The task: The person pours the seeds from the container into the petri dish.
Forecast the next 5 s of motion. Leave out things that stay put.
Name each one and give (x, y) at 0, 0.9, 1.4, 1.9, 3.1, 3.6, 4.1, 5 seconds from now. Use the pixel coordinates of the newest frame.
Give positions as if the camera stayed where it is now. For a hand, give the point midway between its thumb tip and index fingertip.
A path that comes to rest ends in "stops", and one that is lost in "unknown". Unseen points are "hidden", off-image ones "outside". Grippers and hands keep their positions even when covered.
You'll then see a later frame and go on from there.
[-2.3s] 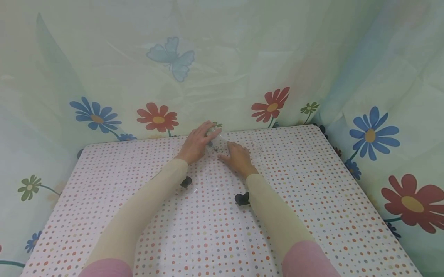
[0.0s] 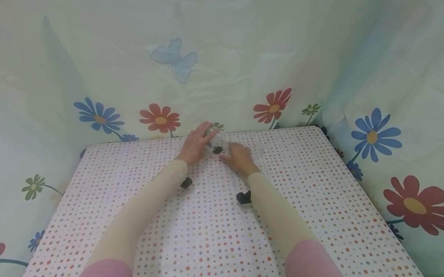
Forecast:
clear plastic seed container: (216, 142) (216, 142) (219, 142) (221, 139) (232, 139) (234, 138) (237, 138) (239, 137)
left hand: (222, 136) (222, 136) (224, 135) (229, 136) (241, 134) (241, 133) (245, 133) (250, 133)
right hand: (234, 149) (237, 148) (239, 147) (246, 148) (265, 148) (267, 148) stops

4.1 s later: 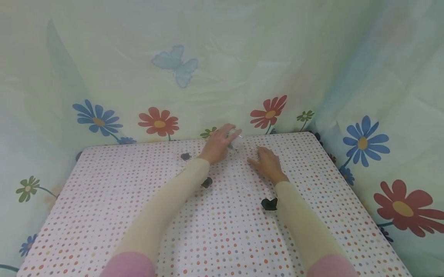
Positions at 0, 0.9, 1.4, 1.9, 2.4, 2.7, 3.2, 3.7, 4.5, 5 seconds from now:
clear plastic seed container: (234, 142) (237, 141) (239, 141) (240, 141) (242, 142) (244, 142) (247, 143) stops
left hand: (243, 137) (247, 137) (249, 139) (251, 139) unknown

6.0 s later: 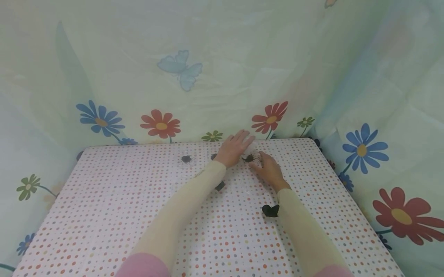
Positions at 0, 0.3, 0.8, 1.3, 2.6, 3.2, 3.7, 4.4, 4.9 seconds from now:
clear plastic seed container: (247, 147) (246, 148) (245, 148) (241, 147) (232, 147) (223, 143) (212, 141) (196, 141) (184, 142)
left hand: (257, 144) (255, 143) (250, 144) (247, 144) (239, 143) (229, 140) (217, 139) (202, 139) (193, 141)
right hand: (266, 158) (266, 158) (266, 158) (263, 156) (252, 153) (247, 151) (241, 150) (233, 151) (228, 153)

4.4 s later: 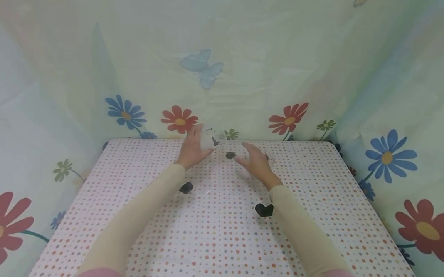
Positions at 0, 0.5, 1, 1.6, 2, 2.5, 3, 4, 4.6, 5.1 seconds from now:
clear plastic seed container: (212, 138) (201, 139) (194, 141) (190, 143) (186, 145) (181, 148) (175, 153) (168, 160) stops
left hand: (218, 137) (209, 138) (205, 139) (198, 142) (195, 144) (188, 146) (181, 151) (173, 158) stops
right hand: (248, 150) (243, 152) (239, 153) (235, 155) (232, 157) (228, 160) (224, 161) unknown

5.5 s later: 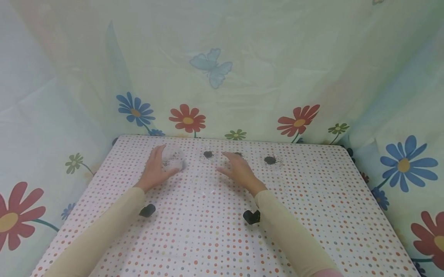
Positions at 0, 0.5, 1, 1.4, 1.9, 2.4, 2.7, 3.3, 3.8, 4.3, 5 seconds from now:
left hand: (182, 156) (185, 155) (189, 155) (193, 155) (197, 155) (203, 159) (205, 160) (211, 166) (213, 171) (215, 176) unknown
right hand: (230, 161) (230, 160) (232, 160) (235, 159) (239, 159) (243, 158) (244, 157) stops

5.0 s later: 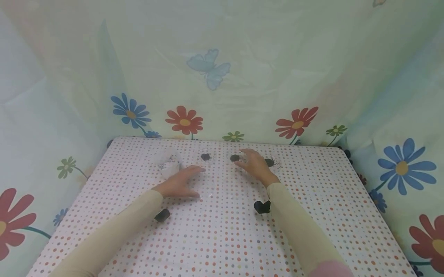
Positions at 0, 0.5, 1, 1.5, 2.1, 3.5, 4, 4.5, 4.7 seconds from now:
clear petri dish lid: (205, 187) (205, 187) (205, 187) (205, 187) (204, 186) (205, 174) (205, 171) stops

